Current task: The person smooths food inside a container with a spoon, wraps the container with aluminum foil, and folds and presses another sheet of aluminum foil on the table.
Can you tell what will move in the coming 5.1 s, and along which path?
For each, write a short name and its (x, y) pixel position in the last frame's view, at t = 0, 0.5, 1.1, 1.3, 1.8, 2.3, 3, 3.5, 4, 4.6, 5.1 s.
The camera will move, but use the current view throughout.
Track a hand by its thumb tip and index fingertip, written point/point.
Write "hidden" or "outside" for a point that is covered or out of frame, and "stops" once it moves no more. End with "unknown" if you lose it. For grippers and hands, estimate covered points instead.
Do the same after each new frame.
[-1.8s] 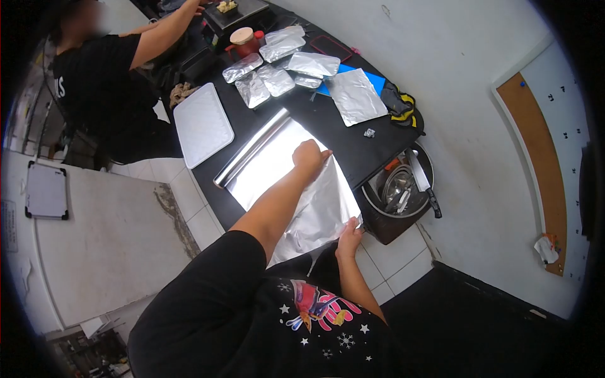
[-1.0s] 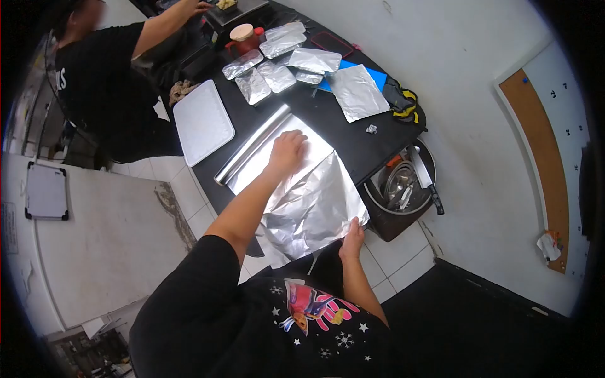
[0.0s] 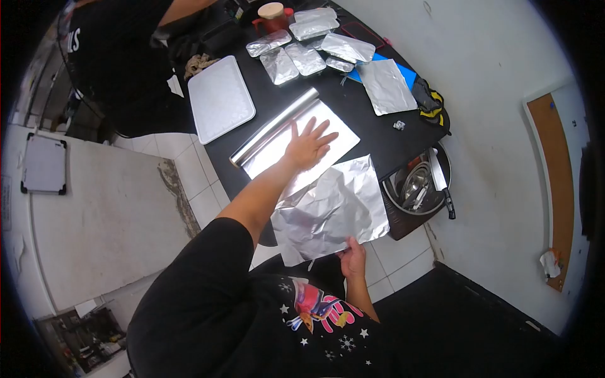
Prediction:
crinkled aluminum foil sheet: (329, 210) (331, 211) (334, 215) (335, 216) (334, 222) (336, 227) (354, 239) (363, 252) (323, 169) (306, 155) (311, 156)
left hand: (328, 147)/(336, 134) (310, 163)/(317, 149) unknown
right hand: (350, 238)/(348, 233) (344, 239)/(346, 231) (336, 249)/(337, 243) (334, 251)/(335, 245) (324, 262)/(328, 250) (320, 265)/(327, 253) (353, 281)/(358, 266) (389, 296)/(397, 264) (388, 179)/(390, 146) (365, 166)/(354, 165) (363, 165)/(348, 163)

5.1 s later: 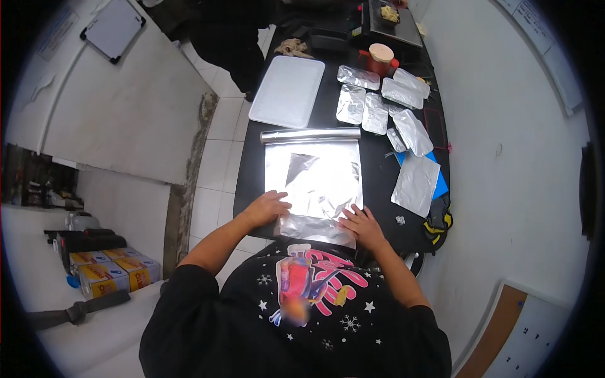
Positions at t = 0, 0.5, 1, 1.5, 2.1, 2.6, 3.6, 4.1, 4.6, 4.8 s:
crinkled aluminum foil sheet: (320, 194) (324, 185) (317, 206) (317, 196) (315, 177) stops
left hand: (281, 212)/(286, 211) (289, 194)/(287, 199) (274, 214)/(286, 208) (283, 205)/(284, 197) (282, 184)/(277, 185) (289, 191)/(282, 182) (287, 207)/(277, 194) (304, 171)/(301, 161) stops
right hand: (351, 229)/(342, 219) (354, 205)/(358, 210) (350, 236)/(340, 211) (343, 210)/(343, 207) (347, 184)/(351, 191) (350, 185)/(354, 192) (308, 200)/(308, 184) stops

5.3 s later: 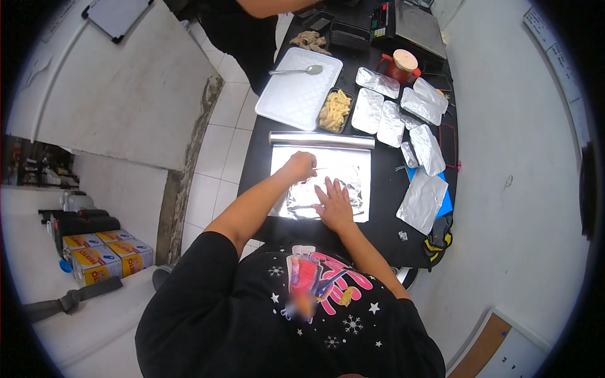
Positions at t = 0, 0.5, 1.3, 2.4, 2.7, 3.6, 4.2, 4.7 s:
left hand: (313, 171)/(313, 169) (313, 170)/(314, 169) (313, 170)/(313, 165) (319, 207)/(317, 206) (329, 209)/(326, 200) (289, 228)/(297, 215) (299, 219)/(308, 212) (288, 220)/(293, 217)
right hand: (315, 205)/(317, 187) (314, 207)/(318, 188) (317, 223)/(321, 203) (354, 230)/(349, 213) stops

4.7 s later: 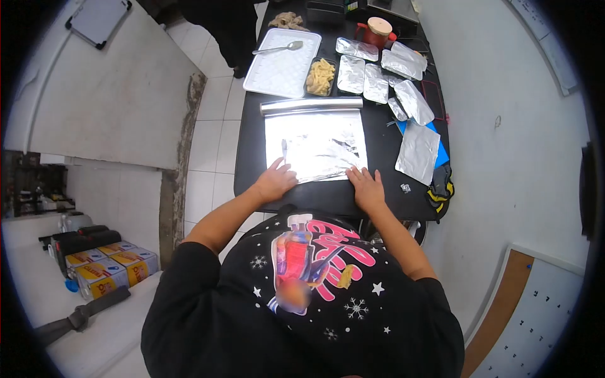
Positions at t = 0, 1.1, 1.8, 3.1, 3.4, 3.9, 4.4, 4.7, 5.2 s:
crinkled aluminum foil sheet: (320, 158) (321, 156) (319, 160) (339, 175) (350, 196) (356, 201) (355, 201) (354, 201) (365, 213)
left hand: (289, 185)/(293, 182) (313, 185)/(323, 178) (275, 161)/(273, 153) (312, 225)/(318, 220) (347, 196)/(353, 187) (374, 173)/(368, 167) (377, 174)/(369, 168) (377, 175)/(369, 167) (370, 175)/(368, 168)
right hand: (359, 186)/(349, 170) (341, 191)/(334, 174) (360, 185)/(358, 168) (377, 180)/(369, 178) (374, 202)/(376, 197) (395, 210)/(389, 212) (393, 211)/(386, 214) (390, 214)/(381, 219) (390, 218)/(380, 219)

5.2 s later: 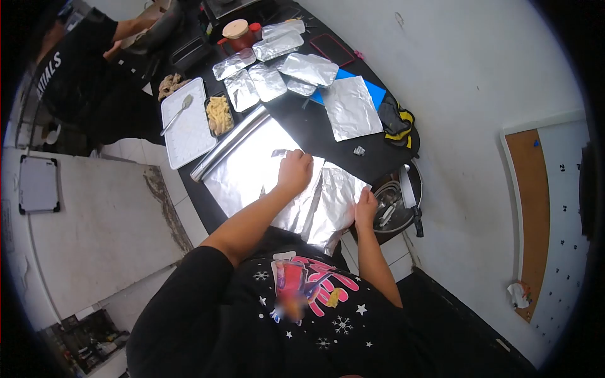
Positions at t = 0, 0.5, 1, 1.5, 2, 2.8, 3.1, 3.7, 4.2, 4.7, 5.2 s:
crinkled aluminum foil sheet: (337, 201) (337, 202) (341, 197) (344, 192) (344, 194) (349, 200) (351, 203) (368, 209) (317, 176) (294, 179) (303, 180)
torn aluminum foil half sheet: (293, 203) (295, 199) (295, 195) (294, 186) (293, 186) hidden hidden (291, 185) (279, 183) (274, 177) hidden
left hand: (314, 166)/(309, 160) (313, 181)/(314, 162) (312, 177)/(313, 157) (308, 188)/(309, 168) (307, 188)/(307, 167) unknown
right hand: (365, 188)/(358, 195) (368, 192)/(360, 195) (367, 196)/(357, 201) (363, 199)/(355, 204) (363, 206)/(357, 215) (354, 220)/(356, 221) (351, 227)/(354, 217) (373, 232)/(378, 223) (327, 201)/(332, 191) (318, 194)/(327, 184) (348, 166)/(351, 151)

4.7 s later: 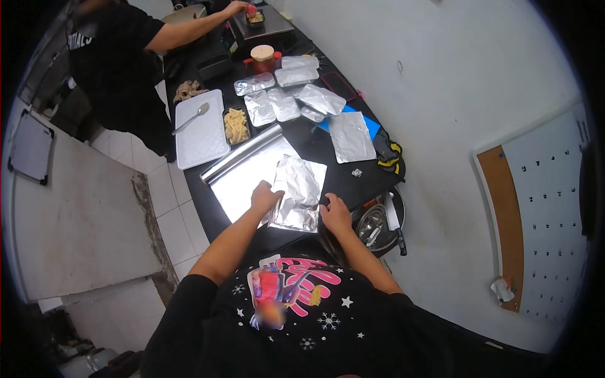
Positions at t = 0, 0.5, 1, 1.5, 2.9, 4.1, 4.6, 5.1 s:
crinkled aluminum foil sheet: (299, 193) (308, 192) (313, 187) (323, 179) (369, 141) (337, 170) stops
flat aluminum foil sheet: (352, 137) (352, 137) (351, 136) (349, 131) (418, 126) (354, 151) stops
left hand: (283, 194)/(268, 187) (292, 200)/(275, 193) (294, 197)/(276, 192) (300, 189)/(286, 185) (346, 147)/(341, 141) (222, 241)/(220, 240) stops
right hand: (322, 205)/(329, 197) (349, 182)/(353, 169) (363, 165)/(363, 150) (356, 151)/(354, 148) (435, 151)/(433, 150) (493, 262)/(436, 281) (484, 361)/outside (468, 357)/outside

